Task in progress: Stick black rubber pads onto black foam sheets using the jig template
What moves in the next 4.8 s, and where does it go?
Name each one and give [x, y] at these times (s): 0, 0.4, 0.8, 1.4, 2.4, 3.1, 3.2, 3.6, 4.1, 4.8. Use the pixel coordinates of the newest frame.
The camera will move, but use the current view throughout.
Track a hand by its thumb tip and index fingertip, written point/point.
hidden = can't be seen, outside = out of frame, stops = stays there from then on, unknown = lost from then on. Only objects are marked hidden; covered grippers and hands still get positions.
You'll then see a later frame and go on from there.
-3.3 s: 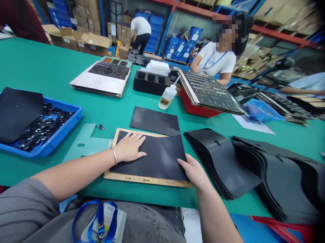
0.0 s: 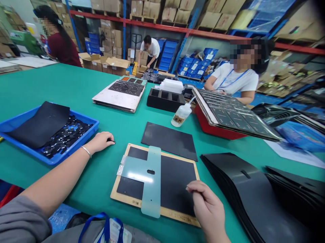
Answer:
small black rubber pad: [113, 142] [148, 151] [155, 166] [155, 168] [151, 168] [143, 157] [142, 158] [146, 156] [148, 162] [149, 172]
left hand: [114, 143]/[112, 143] [147, 154]/[145, 151] [156, 170]/[155, 170] [155, 169]/[153, 171] [151, 168]/[153, 170] [144, 154]/[144, 156] [144, 155]/[144, 157] [145, 155]/[144, 160] [146, 161]/[148, 161] [146, 169]/[150, 171]
right hand: [196, 190]/[189, 190] [173, 170]/[168, 164] [157, 166]/[158, 167] [157, 169]/[157, 168] [156, 170]/[152, 168] outside unknown

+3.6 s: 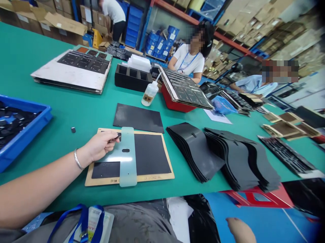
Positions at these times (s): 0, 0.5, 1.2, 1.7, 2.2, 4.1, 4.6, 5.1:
translucent green T-shaped jig template: [125, 154] [125, 154] [125, 154] [125, 154] [125, 154] [89, 146] [123, 155] [125, 157]
black foam sheet: [139, 156] [139, 156] [139, 156] [139, 156] [139, 156] [136, 157] [204, 148] [197, 145]
small black rubber pad: [119, 135] [123, 141] [126, 151] [128, 152] [127, 151] hidden hidden [194, 135]
left hand: [118, 134]/[117, 139] [120, 140]/[122, 139] [121, 148]/[126, 148] [125, 151]/[128, 152] [122, 158]/[125, 150] [97, 128]/[98, 137] [119, 143]/[118, 141] [121, 134]/[130, 139]

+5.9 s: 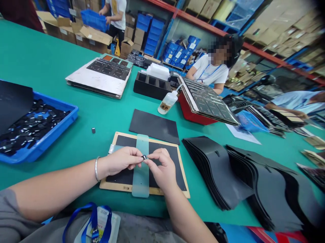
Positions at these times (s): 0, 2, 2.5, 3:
left hand: [145, 159]/[142, 162] [140, 159]/[142, 162] [140, 160]/[141, 162] [134, 175]/[139, 162]
right hand: [146, 158]/[148, 159] [262, 208]/[259, 199] [144, 168]/[141, 157] [142, 168]/[140, 158]

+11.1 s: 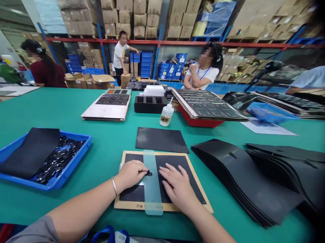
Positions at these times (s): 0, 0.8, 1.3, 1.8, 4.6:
translucent green T-shaped jig template: [150, 181] [150, 181] [150, 181] [158, 188] [92, 175]
black foam sheet: [161, 179] [161, 179] [161, 179] [161, 179] [189, 151]
small black rubber pad: [149, 173] [151, 176] [150, 174] [150, 174] [170, 142]
left hand: [146, 171]/[149, 172] [151, 178]/[150, 178] [149, 178]/[150, 174] [150, 203]/[151, 168] unknown
right hand: [168, 180]/[161, 172] [155, 181]/[151, 172] [155, 180]/[151, 173] [159, 174]/[155, 162] [254, 181]/[252, 173]

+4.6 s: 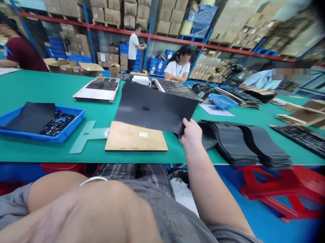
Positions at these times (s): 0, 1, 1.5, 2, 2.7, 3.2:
black foam sheet: [155, 109] [188, 129] stops
small black rubber pad: [146, 108] [184, 121] stops
right hand: [183, 118]/[183, 116] [208, 141]/[219, 140] [161, 119]/[160, 118] [135, 120]/[136, 119] [135, 121]/[136, 120] [130, 123]/[123, 119]

